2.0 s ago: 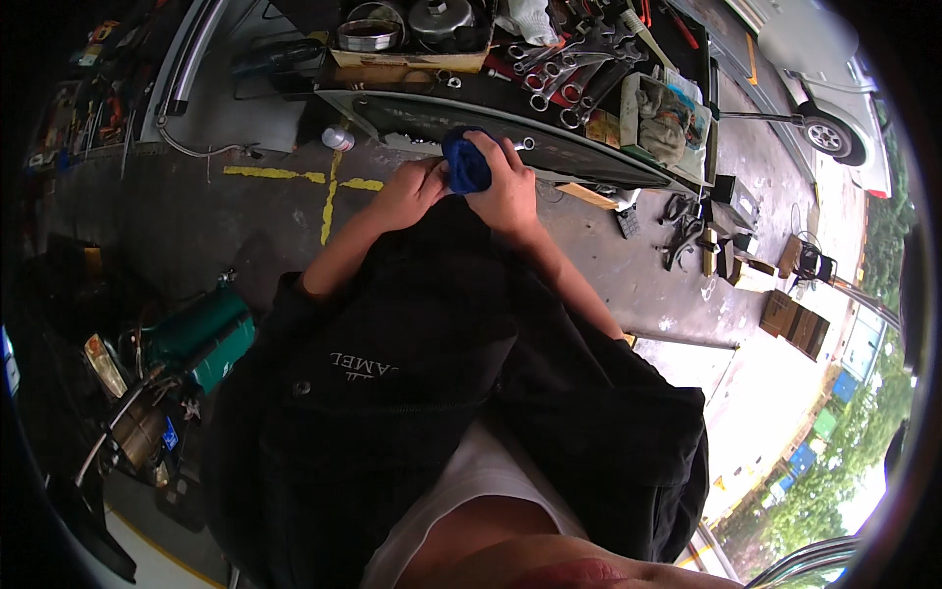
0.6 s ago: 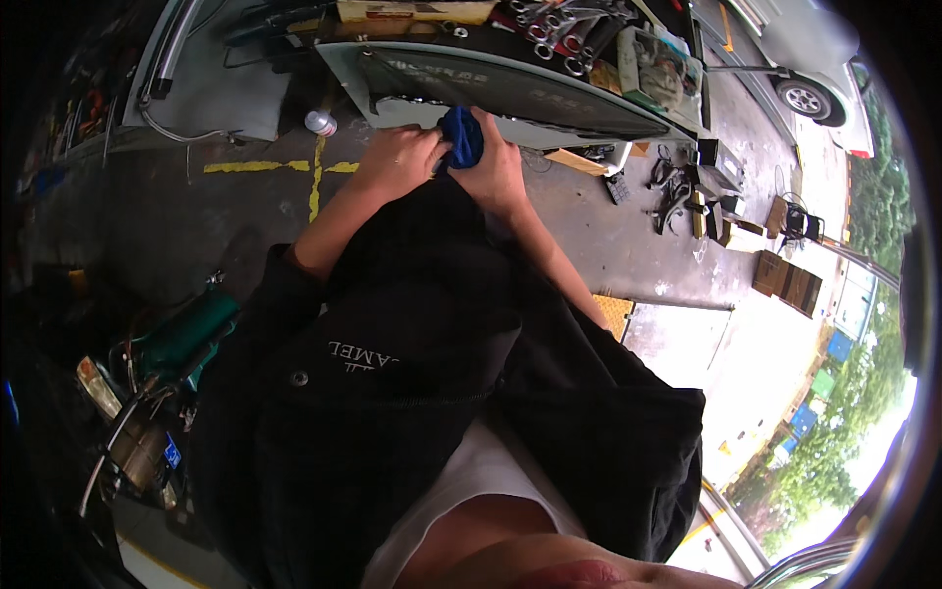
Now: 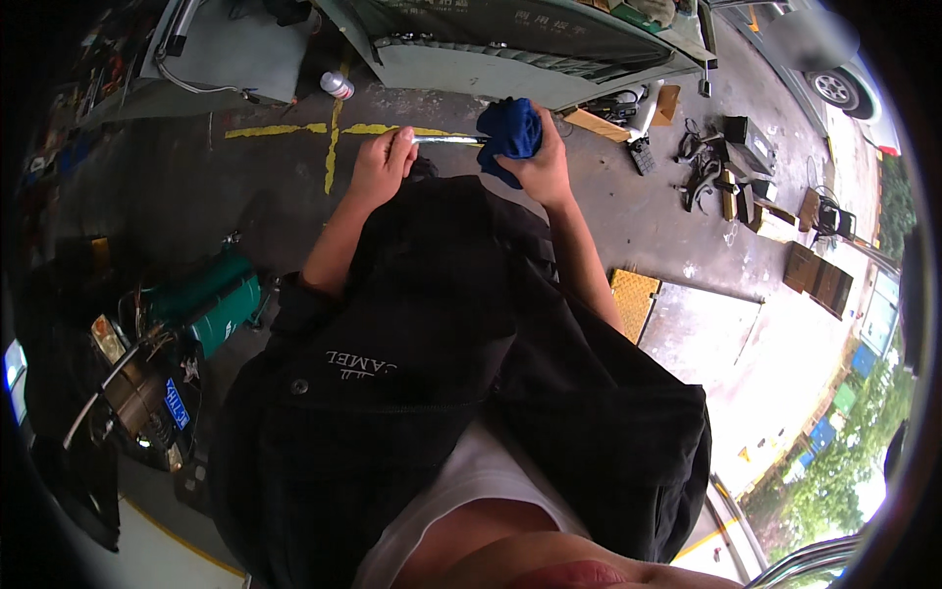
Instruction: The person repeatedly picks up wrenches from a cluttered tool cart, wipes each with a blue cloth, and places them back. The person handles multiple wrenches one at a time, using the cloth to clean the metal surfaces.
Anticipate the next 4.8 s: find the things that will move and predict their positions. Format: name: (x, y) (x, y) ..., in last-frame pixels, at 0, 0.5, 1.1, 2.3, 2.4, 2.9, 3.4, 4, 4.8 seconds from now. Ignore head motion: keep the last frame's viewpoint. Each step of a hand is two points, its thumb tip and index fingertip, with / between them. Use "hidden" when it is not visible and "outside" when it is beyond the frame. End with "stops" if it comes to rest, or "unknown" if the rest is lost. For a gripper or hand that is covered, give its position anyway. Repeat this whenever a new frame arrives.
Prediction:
blue cloth: (509, 135) (546, 160) (543, 180) (528, 177) (530, 178) (524, 171) (518, 175) (524, 177) (511, 211)
small silver combination wrench: (453, 140) (462, 155) (473, 159) (494, 177) (495, 176) (484, 187) (486, 181) (417, 136) (446, 150)
left hand: (410, 129)/(409, 156) (411, 142)/(414, 171) (432, 133)/(433, 157) (495, 187)/(484, 191) (499, 183)/(488, 192) (500, 184)/(480, 203) (492, 183)/(476, 205) (416, 121)/(420, 128) (390, 100)/(450, 67)
right hand: (499, 154)/(521, 103) (542, 172)/(537, 139) (528, 191)/(539, 151) (503, 172)/(512, 159) (511, 166)/(517, 158) (514, 163)/(515, 150) (527, 154)/(512, 167) (534, 157)/(518, 151) (526, 211)/(490, 174)

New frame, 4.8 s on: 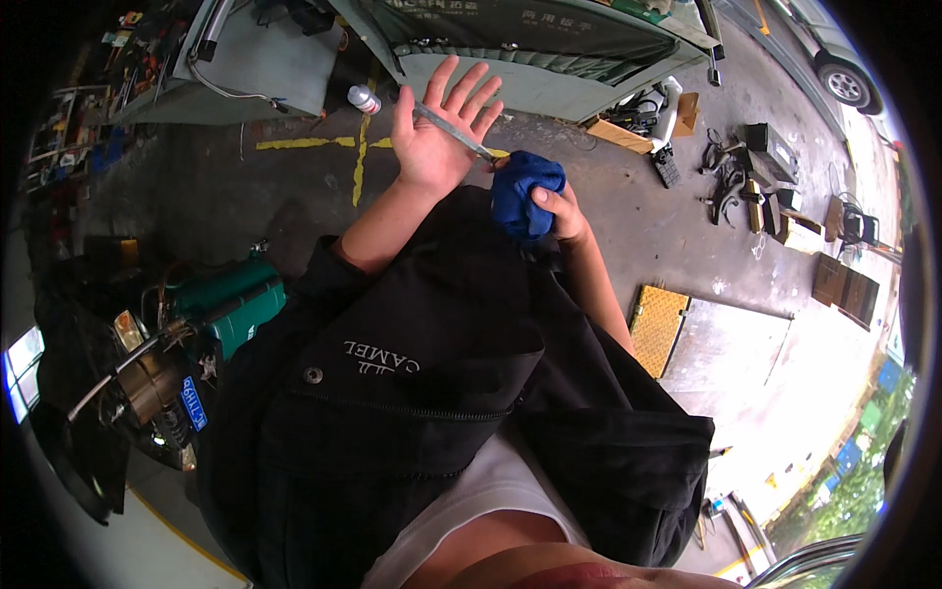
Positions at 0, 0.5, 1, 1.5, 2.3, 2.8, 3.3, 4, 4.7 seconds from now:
blue cloth: (524, 194) (540, 170) (544, 140) (546, 126) (530, 104) (527, 69) (526, 46) (574, 6) (589, 9)
small silver combination wrench: (455, 133) (424, 122) (427, 57) (432, 43) hidden hidden hidden hidden hidden
left hand: (400, 84)/(456, 54) (444, 113)/(454, 113) (420, 56)/(425, 53) (431, 45)/(433, 41) (449, 47)/(445, 46) (441, 51)/(454, 42) (449, 58)/(460, 50) outside outside
right hand: (537, 191)/(503, 160) (547, 158)/(528, 142) (550, 123)/(539, 117) (552, 109)/(543, 106) (526, 88)/(521, 91) (527, 52)/(525, 57) (524, 31)/(523, 37) outside outside

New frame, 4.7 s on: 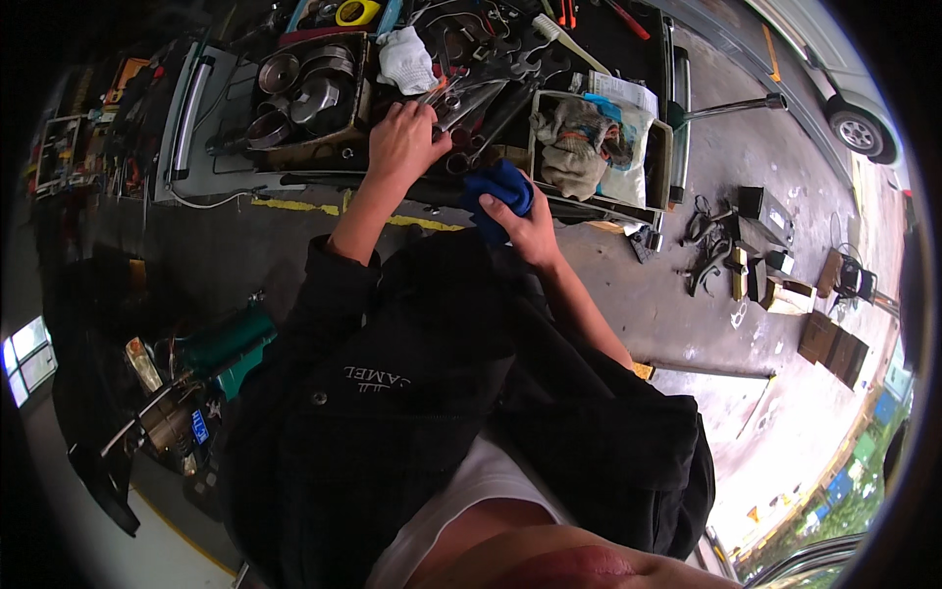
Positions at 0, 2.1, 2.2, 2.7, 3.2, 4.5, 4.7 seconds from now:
blue cloth: (497, 199) (355, 209) (394, 172) (340, 223) (418, 154) (371, 239) (354, 243)
large silver combination wrench: (459, 106) (385, 175) (383, 193) (372, 179) (380, 191) (358, 171) (374, 198)
left hand: (445, 134)/(428, 121) (353, 227)/(368, 220) (351, 229)/(366, 230) (345, 224)/(357, 222) (339, 237)/(355, 240) (328, 226)/(348, 223) (342, 239)/(356, 238)
right hand: (483, 197)/(487, 176) (363, 223)/(347, 200) (396, 184)/(389, 157) (343, 241)/(341, 207) (417, 170)/(422, 145) (371, 244)/(369, 197) (358, 249)/(350, 202)

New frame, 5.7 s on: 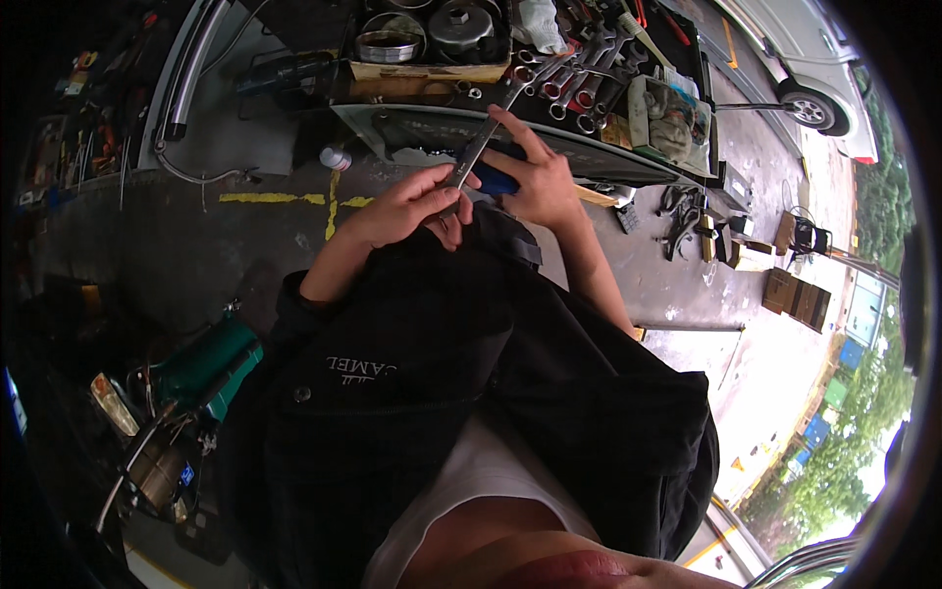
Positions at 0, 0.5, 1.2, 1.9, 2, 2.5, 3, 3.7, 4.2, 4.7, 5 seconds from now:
blue cloth: (496, 174) (542, 119) (552, 115) (531, 130) (547, 125) (466, 199) (537, 128) (545, 198) (570, 250) (572, 339) (569, 349)
large silver combination wrench: (490, 127) (494, 138) (504, 138) (492, 147) (504, 148) (482, 154) (487, 153) (451, 202) (486, 222) (529, 316) (537, 327)
left hand: (457, 187)/(478, 187) (461, 188)/(476, 189) (463, 200)/(476, 198) (452, 199)/(460, 201) (456, 206)/(464, 208) (443, 214)/(458, 188) (453, 193)/(444, 200) (414, 209)/(408, 220) (447, 227)/(442, 228) (491, 322)/(490, 317) (492, 327)/(500, 320)
right hand: (502, 185)/(475, 147) (530, 133)/(565, 89) (541, 131)/(551, 93) (524, 144)/(527, 115) (539, 136)/(548, 108) (471, 222)/(453, 198) (529, 146)/(529, 118) (540, 199)/(542, 152) (564, 255)/(566, 221) (582, 323)/(571, 318) (583, 333)/(572, 331)

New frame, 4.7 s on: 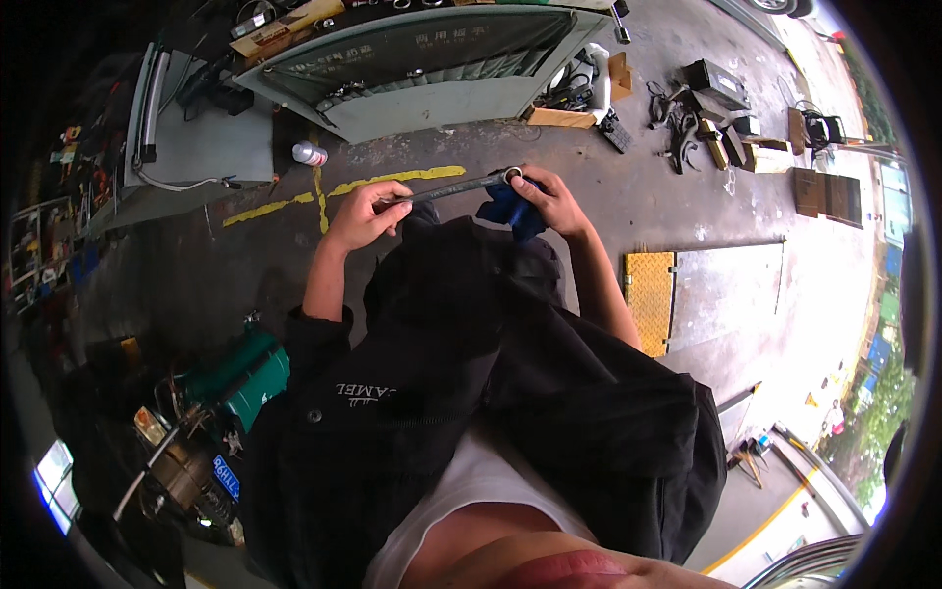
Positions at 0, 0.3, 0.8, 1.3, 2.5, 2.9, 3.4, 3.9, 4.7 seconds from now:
blue cloth: (514, 206) (526, 229) (528, 219) (531, 183) (523, 137) (496, 130) (442, 91) (476, 64) (510, 100)
large silver combination wrench: (449, 190) (468, 204) (475, 163) (386, 83) (476, 113) (482, 103) (428, 71) (478, 48) (512, 82)
left hand: (407, 206)/(410, 204) (409, 210)/(419, 203) (436, 161)/(440, 152) (381, 87)/(380, 76) (477, 81)/(478, 81) (497, 67)/(504, 66) (427, 66)/(429, 64) (419, 91)/(417, 71) (374, 59)/(372, 63)
right hand: (512, 179)/(507, 186) (532, 203)/(524, 208) (537, 194)/(528, 190) (542, 162)/(535, 159) (513, 130)/(511, 117) (480, 109)/(483, 110) (423, 78)/(428, 73) (471, 46)/(479, 52) (509, 79)/(514, 89)

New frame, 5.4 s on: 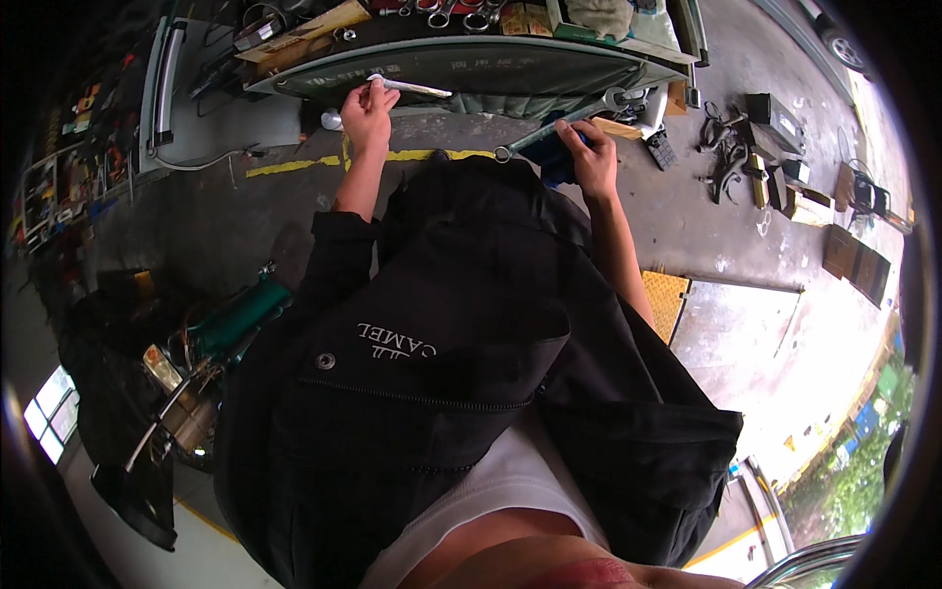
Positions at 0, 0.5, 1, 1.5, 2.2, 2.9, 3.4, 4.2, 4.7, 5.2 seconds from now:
blue cloth: (551, 153) (549, 153) (549, 153) (541, 147) (559, 143) (554, 167) (599, 195) (614, 218) (611, 211) (608, 208)
large silver combination wrench: (562, 124) (561, 124) (564, 125) (549, 131) (549, 122) (523, 152) (535, 158) (531, 76) (517, 79) (495, 85)
medium silver combination wrench: (414, 88) (408, 91) (408, 93) (420, 88) (453, 94) hidden hidden hidden hidden hidden
left hand: (376, 79)/(378, 82) (371, 83)/(374, 88) (371, 86)/(372, 93) (392, 83)/(389, 86) (458, 93)/(451, 88) (489, 82)/(498, 94) (508, 118)/(512, 114) (505, 67)/(500, 61) (491, 76)/(487, 71) (476, 84)/(479, 76)
right hand: (558, 127)/(562, 130) (557, 125)/(560, 127) (565, 123)/(557, 136) (553, 126)/(548, 140) (548, 130)/(549, 123) (525, 153)/(522, 143) (603, 172)/(603, 169) (624, 204)/(620, 198) (618, 195)/(614, 190) (614, 191)/(609, 186)

